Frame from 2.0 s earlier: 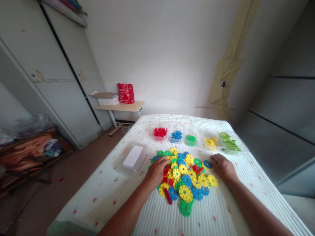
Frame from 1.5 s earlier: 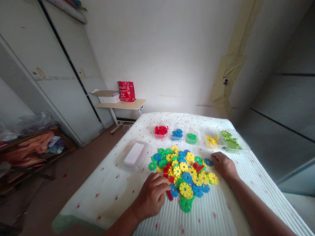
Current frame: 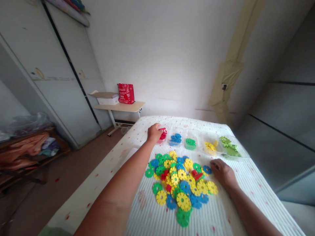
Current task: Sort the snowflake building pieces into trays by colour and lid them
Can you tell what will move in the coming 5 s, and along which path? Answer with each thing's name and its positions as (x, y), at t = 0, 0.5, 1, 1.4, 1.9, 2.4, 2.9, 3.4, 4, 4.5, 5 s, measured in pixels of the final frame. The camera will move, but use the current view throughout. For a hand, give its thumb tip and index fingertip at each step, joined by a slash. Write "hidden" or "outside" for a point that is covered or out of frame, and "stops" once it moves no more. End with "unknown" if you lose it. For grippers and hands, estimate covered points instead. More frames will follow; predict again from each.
pile of mixed-colour snowflake pieces: (181, 183) (181, 183) (181, 183) (181, 183) (181, 183) (181, 183) (181, 183) (183, 180) (181, 173) (181, 175) (181, 176)
red connector pieces: (164, 175) (164, 175) (164, 174) (166, 174) (162, 162) (161, 132) hidden hidden hidden hidden hidden
red stick pieces: (197, 175) (197, 175) (197, 175) (197, 175) (197, 175) (197, 175) (197, 175) (198, 175) (193, 166) (196, 165) (198, 165)
right hand: (213, 165)/(210, 166) (212, 165)/(210, 166) (212, 165)/(210, 166) (212, 165)/(210, 166) (212, 165)/(210, 166) (212, 165)/(210, 166) (213, 166)/(211, 166) (211, 200)/(205, 173) (205, 171)/(200, 167) (213, 173)/(211, 173) (215, 168)/(212, 168)

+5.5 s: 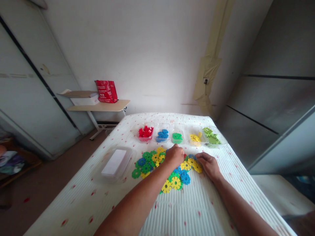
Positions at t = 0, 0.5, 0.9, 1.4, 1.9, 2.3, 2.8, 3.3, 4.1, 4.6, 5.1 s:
red stick pieces: (185, 156) (170, 148) (158, 142) (144, 125) hidden hidden hidden hidden hidden hidden hidden
yellow snowflake discs: (196, 166) (196, 166) (196, 166) (196, 166) (196, 166) (196, 166) (193, 163) (194, 164) (200, 167) (205, 161) (200, 167)
left hand: (181, 154)/(182, 155) (182, 159)/(182, 155) (157, 144)/(157, 144) (144, 127)/(143, 125) (148, 153)/(152, 152) (153, 168)/(154, 161) stops
right hand: (199, 158)/(196, 158) (197, 158)/(196, 158) (197, 158)/(196, 159) (197, 159)/(195, 159) (197, 159)/(195, 159) (200, 159)/(198, 158) (193, 168)/(189, 158) (194, 166)/(191, 161) (199, 171)/(197, 165) (202, 165)/(200, 160) (199, 170)/(195, 164)

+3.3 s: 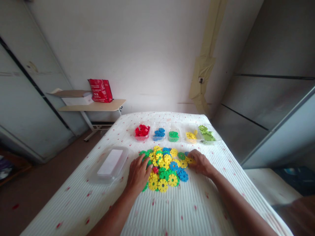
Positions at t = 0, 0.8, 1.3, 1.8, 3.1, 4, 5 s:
yellow snowflake discs: (190, 161) (196, 163) (201, 158) (196, 163) (191, 134) hidden hidden
right hand: (190, 163)/(187, 158) (195, 167)/(193, 162) (198, 161)/(196, 156) (195, 166)/(191, 161) (195, 146)/(193, 147) (191, 152)/(189, 154) (188, 151)/(188, 150)

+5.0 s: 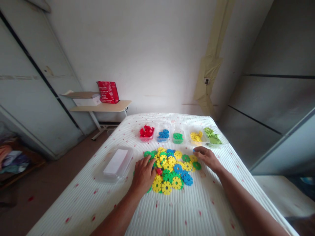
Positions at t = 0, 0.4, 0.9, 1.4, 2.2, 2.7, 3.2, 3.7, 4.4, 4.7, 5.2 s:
blue snowflake discs: (196, 153) (179, 169) (190, 164) (186, 179) (161, 132) (161, 133) hidden hidden hidden hidden hidden
green snowflake discs: hidden hidden hidden hidden (146, 154) (146, 154) (151, 158) (150, 167) (147, 183) (148, 186) (147, 169)
left hand: (152, 169)/(155, 159) (152, 169)/(155, 160) (152, 169)/(155, 160) (152, 169)/(156, 160) (153, 168)/(155, 160) (145, 164)/(150, 158) (149, 162)/(154, 154) (148, 159)/(153, 158) (144, 187)/(151, 178) (143, 192)/(151, 186) (143, 173)/(149, 166)
right hand: (193, 154)/(192, 153) (179, 174)/(176, 168) (189, 169)/(184, 163) (187, 185)/(184, 178) (161, 132)/(162, 126) (190, 156)/(189, 156) (199, 151)/(198, 152) (199, 151)/(198, 152) (197, 152)/(196, 153) stops

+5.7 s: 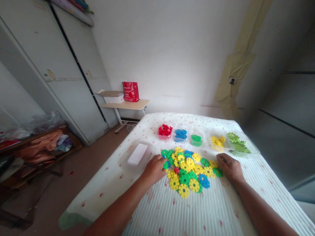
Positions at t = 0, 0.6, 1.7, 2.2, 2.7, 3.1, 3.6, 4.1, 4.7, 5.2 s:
green snowflake discs: (166, 165) (168, 160) (200, 136) hidden hidden hidden hidden hidden hidden hidden
yellow snowflake discs: hidden hidden hidden hidden (214, 164) (214, 163) (222, 167) (221, 176) (224, 168) (223, 163)
left hand: (162, 169)/(167, 164) (167, 163)/(172, 155) (177, 187)/(180, 167) (190, 183)/(192, 165) (181, 169)/(182, 170) (177, 165)/(178, 166) stops
right hand: (218, 158)/(217, 159) (218, 157)/(217, 160) (196, 176)/(190, 163) (207, 172)/(204, 166) (222, 160)/(218, 159) (210, 163)/(211, 160) (220, 169)/(217, 165) (222, 179)/(218, 174) (228, 172)/(222, 166) (224, 167)/(219, 160)

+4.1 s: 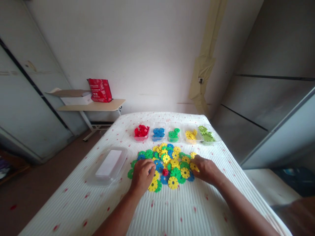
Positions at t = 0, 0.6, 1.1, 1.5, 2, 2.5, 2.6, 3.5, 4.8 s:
yellow snowflake discs: (194, 167) (196, 159) (196, 155) (195, 156) (193, 133) (191, 134) hidden hidden hidden
green snowflake discs: (130, 174) (130, 174) (130, 174) (130, 174) (130, 174) (131, 174) (131, 174) (133, 173) (148, 155)
left hand: (154, 166)/(155, 167) (154, 166)/(155, 167) (154, 166)/(155, 167) (154, 166)/(156, 167) (154, 166)/(156, 168) (141, 160)/(146, 158) (138, 159)/(143, 157) (132, 177)/(134, 165) (146, 157)/(148, 154)
right hand: (195, 169)/(192, 166) (199, 162)/(195, 158) (197, 158)/(192, 152) (196, 160)/(191, 154) (194, 133)/(193, 127) (196, 150)/(195, 153) stops

